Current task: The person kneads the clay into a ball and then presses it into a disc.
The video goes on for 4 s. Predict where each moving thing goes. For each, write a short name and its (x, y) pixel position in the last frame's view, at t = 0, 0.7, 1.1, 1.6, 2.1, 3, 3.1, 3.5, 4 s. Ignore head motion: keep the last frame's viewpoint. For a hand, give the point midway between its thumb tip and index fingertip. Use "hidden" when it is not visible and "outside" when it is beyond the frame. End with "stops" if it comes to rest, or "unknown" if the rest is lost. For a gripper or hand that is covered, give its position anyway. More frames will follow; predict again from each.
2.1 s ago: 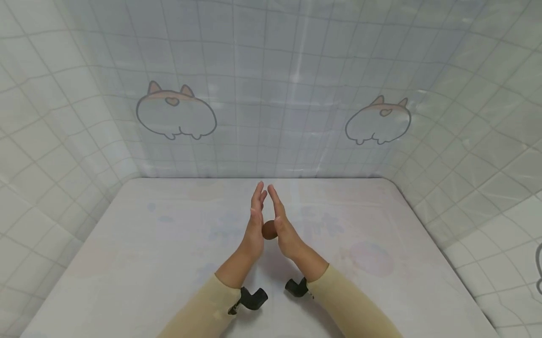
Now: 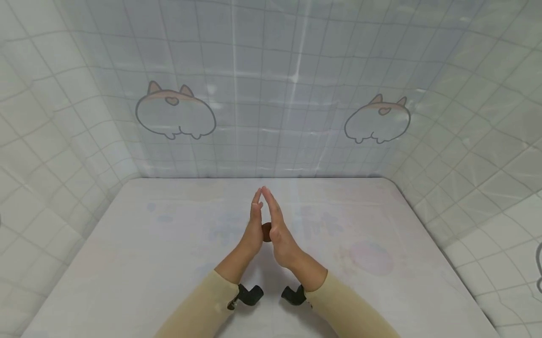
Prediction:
left hand: (249, 195) (247, 199) (244, 189) (254, 191) (260, 203) (239, 188) (240, 185) (250, 190) (260, 197)
right hand: (263, 209) (265, 195) (264, 202) (270, 202) (273, 189) (259, 203) (259, 205) (263, 207) (266, 198)

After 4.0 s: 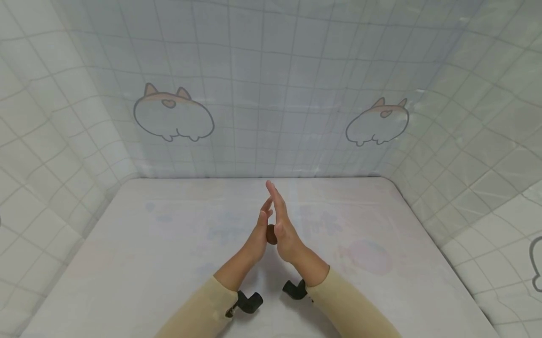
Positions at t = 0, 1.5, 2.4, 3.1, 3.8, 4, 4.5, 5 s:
left hand: (260, 202) (247, 190) (263, 209) (243, 197) (257, 206) (253, 207) (233, 198) (248, 196)
right hand: (268, 205) (266, 217) (275, 197) (263, 212) (271, 212) (268, 208) (257, 216) (262, 228)

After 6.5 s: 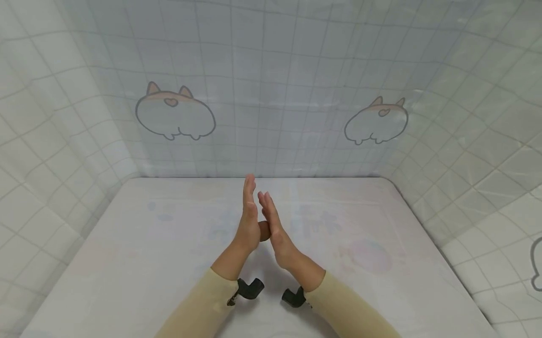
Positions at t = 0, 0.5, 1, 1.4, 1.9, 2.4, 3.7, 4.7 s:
left hand: (243, 188) (261, 205) (253, 203) (246, 196) (254, 197) (253, 203) (260, 202) (244, 184)
right hand: (266, 211) (282, 196) (275, 194) (270, 203) (277, 200) (270, 196) (274, 190) (262, 201)

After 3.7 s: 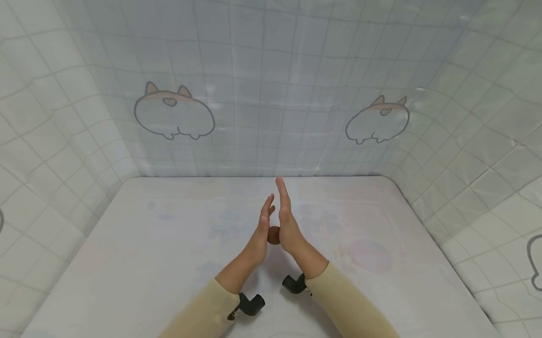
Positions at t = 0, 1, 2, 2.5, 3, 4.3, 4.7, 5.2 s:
left hand: (260, 205) (244, 187) (253, 196) (253, 189) (256, 194) (248, 191) (251, 195) (254, 200)
right hand: (274, 193) (262, 205) (270, 191) (267, 202) (270, 204) (268, 205) (275, 203) (272, 193)

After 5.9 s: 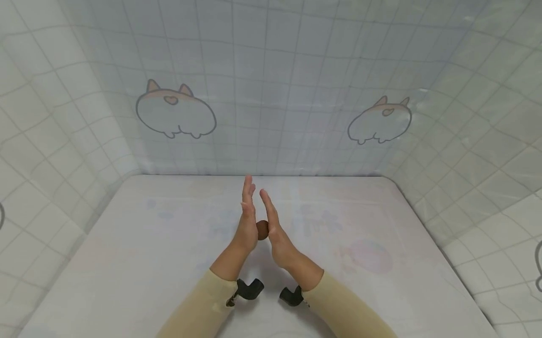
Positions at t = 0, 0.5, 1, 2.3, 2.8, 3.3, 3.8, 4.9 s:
brown clay ball: (263, 230) (272, 234) (273, 232) (276, 228) (275, 227) (268, 228) (275, 229) (270, 231)
left hand: (238, 189) (259, 202) (254, 204) (262, 199) (256, 198) (246, 189) (262, 198) (250, 193)
right hand: (261, 210) (275, 200) (272, 192) (281, 189) (274, 191) (267, 202) (275, 192) (266, 204)

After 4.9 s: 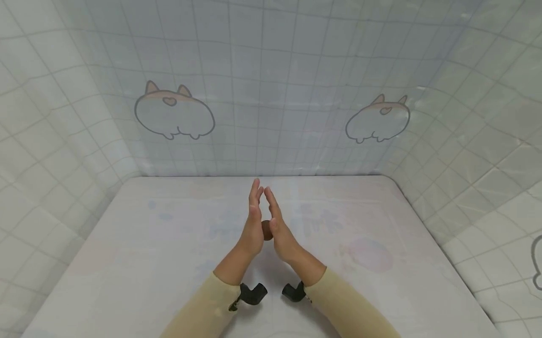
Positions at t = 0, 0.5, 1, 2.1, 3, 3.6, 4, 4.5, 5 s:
left hand: (246, 192) (255, 194) (262, 203) (247, 192) (263, 202) (247, 195) (245, 192) (257, 198) (254, 200)
right hand: (263, 203) (267, 206) (273, 192) (264, 203) (272, 193) (264, 199) (263, 207) (267, 199) (265, 200)

